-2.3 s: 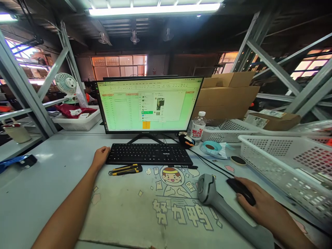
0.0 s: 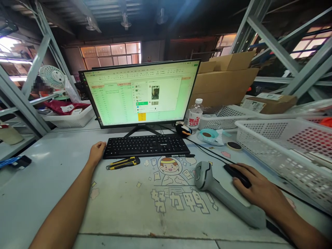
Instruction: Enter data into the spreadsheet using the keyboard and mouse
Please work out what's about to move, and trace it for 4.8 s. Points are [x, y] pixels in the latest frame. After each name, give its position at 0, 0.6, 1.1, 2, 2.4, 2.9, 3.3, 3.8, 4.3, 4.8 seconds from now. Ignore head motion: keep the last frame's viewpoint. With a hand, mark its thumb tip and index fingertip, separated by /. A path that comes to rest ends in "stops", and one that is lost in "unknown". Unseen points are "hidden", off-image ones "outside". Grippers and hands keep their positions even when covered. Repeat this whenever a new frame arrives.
black computer mouse: [238, 175] [244, 180] stops
left hand: [106, 143]/[105, 148] [112, 149]/[114, 142] [113, 150]/[118, 143] [113, 148]/[117, 143] [112, 148]/[116, 143] [107, 149]/[113, 150] [109, 149]/[116, 151] [111, 151]/[118, 149] [109, 149]/[115, 148] [110, 149]/[115, 150]
right hand: [233, 175]/[227, 165] [171, 153]/[167, 145] [130, 150]/[129, 145] [132, 149]/[131, 145] [132, 149]/[131, 144] [134, 148]/[133, 144] [134, 148]/[133, 144] [132, 149]/[130, 145] [136, 146]/[135, 143] [138, 145]/[137, 141]

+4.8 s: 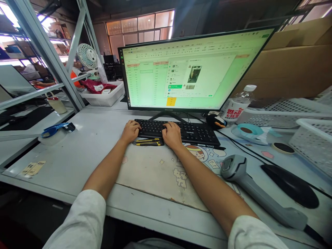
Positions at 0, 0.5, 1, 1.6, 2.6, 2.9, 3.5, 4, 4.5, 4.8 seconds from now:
black computer mouse: [290, 185] [290, 185] [290, 185] [290, 185] [290, 185] [290, 185] [292, 180] [285, 180] stops
right hand: [165, 129]/[162, 125] [163, 130]/[161, 127] [160, 133]/[156, 132] [161, 132]/[157, 130] [161, 132]/[157, 131] [167, 123]/[162, 120] [284, 182]/[284, 169] [272, 181]/[276, 166] [275, 179]/[275, 167] [275, 179]/[277, 168]

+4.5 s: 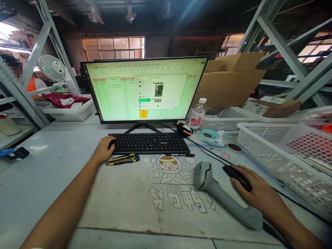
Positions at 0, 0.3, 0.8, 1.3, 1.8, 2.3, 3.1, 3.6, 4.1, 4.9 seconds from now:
black computer mouse: [238, 177] [238, 177] [238, 177] [238, 178] [240, 178] [240, 178] [239, 177] [239, 178] [239, 177] [243, 182]
right hand: [232, 178]/[231, 166] [232, 179]/[232, 167] [233, 178]/[234, 167] [233, 178]/[233, 166] [235, 178]/[232, 167] [236, 179]/[230, 168] [233, 177]/[232, 166] [234, 178]/[232, 166] [233, 178]/[229, 166] [135, 147]/[134, 142]

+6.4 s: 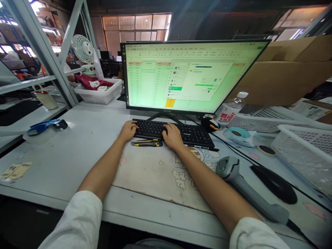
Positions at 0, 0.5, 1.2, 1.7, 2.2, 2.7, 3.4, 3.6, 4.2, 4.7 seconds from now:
left hand: [133, 127]/[138, 129] [135, 129]/[140, 124] [134, 127]/[138, 126] [133, 127]/[139, 126] [134, 128]/[139, 127] [135, 128]/[139, 126] [137, 129]/[140, 122] [138, 129]/[141, 125] [138, 129]/[140, 123] [136, 127]/[139, 126]
right hand: [163, 131]/[161, 127] [162, 131]/[160, 128] [162, 133]/[158, 130] [158, 135]/[154, 132] [160, 134]/[156, 130] [160, 134]/[156, 130] [161, 133]/[157, 129] [161, 132]/[158, 128] [162, 131]/[159, 126] [156, 130]/[153, 127]

